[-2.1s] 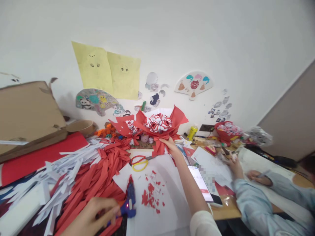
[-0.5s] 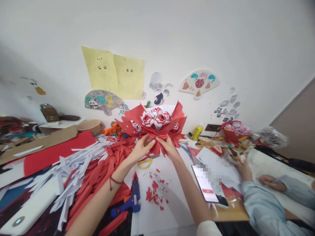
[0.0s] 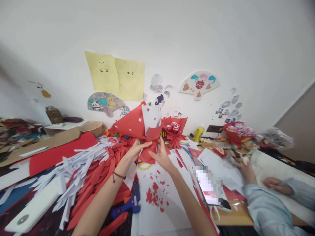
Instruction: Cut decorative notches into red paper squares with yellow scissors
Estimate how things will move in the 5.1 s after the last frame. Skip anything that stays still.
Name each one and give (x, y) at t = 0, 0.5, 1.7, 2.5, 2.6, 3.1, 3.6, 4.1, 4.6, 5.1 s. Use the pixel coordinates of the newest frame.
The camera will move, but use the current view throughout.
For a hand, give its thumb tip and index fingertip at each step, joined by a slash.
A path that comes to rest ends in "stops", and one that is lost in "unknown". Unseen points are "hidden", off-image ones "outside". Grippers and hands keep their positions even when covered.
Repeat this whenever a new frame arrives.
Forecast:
large red paper flower bouquet: (143, 126) hidden (166, 133) (169, 134) (170, 133) (163, 136) (157, 134) (160, 131) (161, 132) (153, 128)
right hand: (150, 152)/(159, 134) (166, 152)/(164, 149) (164, 147)/(167, 140) (165, 151)/(165, 144) (166, 150)/(166, 144) (161, 154)/(161, 144) (163, 159)/(165, 142) (169, 155)/(172, 148) (182, 146)/(182, 150) (247, 170)/(246, 174)

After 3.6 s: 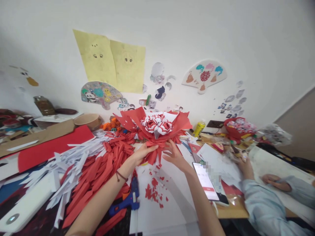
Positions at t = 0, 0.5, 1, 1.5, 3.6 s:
large red paper flower bouquet: (158, 129) (161, 126) (163, 128) (154, 123) (129, 117)
left hand: (158, 147)/(160, 143) (162, 145)/(162, 142) (161, 146)/(158, 143) (154, 142)/(154, 139) (137, 135)/(137, 133)
right hand: (164, 156)/(167, 138) (171, 153)/(174, 145) (187, 144)/(185, 148) (258, 172)/(255, 175) (178, 134)/(180, 130)

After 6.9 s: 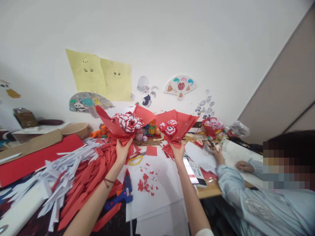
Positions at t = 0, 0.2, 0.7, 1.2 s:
large red paper flower bouquet: (127, 125) (126, 122) (138, 125) (139, 126)
small red paper flower bouquet: (172, 130) (181, 127) (186, 129) (183, 127)
left hand: (131, 138)/(123, 135) (128, 136)/(116, 134) (127, 138)/(118, 130) (141, 141)/(140, 139)
right hand: (171, 142)/(177, 138) (178, 141)/(189, 139) (181, 142)/(192, 141) (181, 136)/(180, 135)

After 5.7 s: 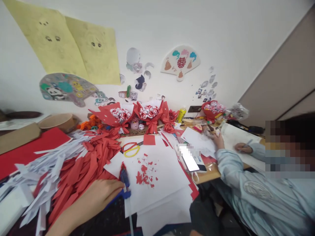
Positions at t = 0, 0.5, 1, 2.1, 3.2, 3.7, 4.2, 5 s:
red paper square: (149, 140) (149, 140) (149, 140) (146, 140) (146, 141) (146, 140) (147, 142) (136, 136)

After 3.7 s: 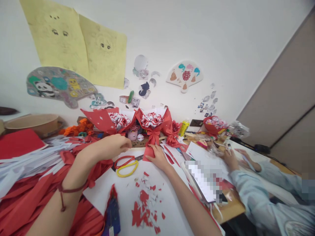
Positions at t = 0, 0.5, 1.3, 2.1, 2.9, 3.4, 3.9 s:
scissors with yellow and red handles: (135, 161) (135, 161) (135, 161) (135, 161) (135, 161) (135, 154) (128, 115)
red paper square: (149, 153) (149, 155) (140, 145) (155, 120) (157, 114) (159, 113) (170, 117)
right hand: (147, 156)/(149, 145) (152, 154)/(149, 149) (147, 139)/(148, 135) (160, 116)/(158, 116) (161, 119)/(160, 117) (163, 118)/(163, 113) (177, 113)/(173, 120)

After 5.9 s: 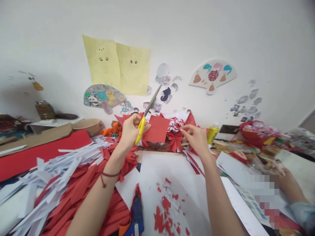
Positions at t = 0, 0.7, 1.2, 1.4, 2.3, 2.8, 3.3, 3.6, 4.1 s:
scissors with yellow and red handles: (145, 115) (147, 115) (145, 114) (143, 114) (152, 119) (157, 123) (152, 120) (151, 120) (149, 119)
red paper square: (156, 129) (158, 133) (158, 127) (159, 127) (171, 126) (169, 126) (168, 123) (167, 122) (166, 119)
left hand: (151, 126)/(142, 125) (155, 126)/(146, 124) (153, 124)/(143, 123) (151, 123)/(142, 122) (162, 129)/(152, 128) (164, 132)/(154, 130) (160, 128)/(150, 127) stops
right hand: (181, 130)/(180, 129) (162, 136)/(161, 139) (169, 137)/(166, 136) (172, 141)/(171, 142) (169, 129)/(167, 128) (169, 128)/(170, 129) unknown

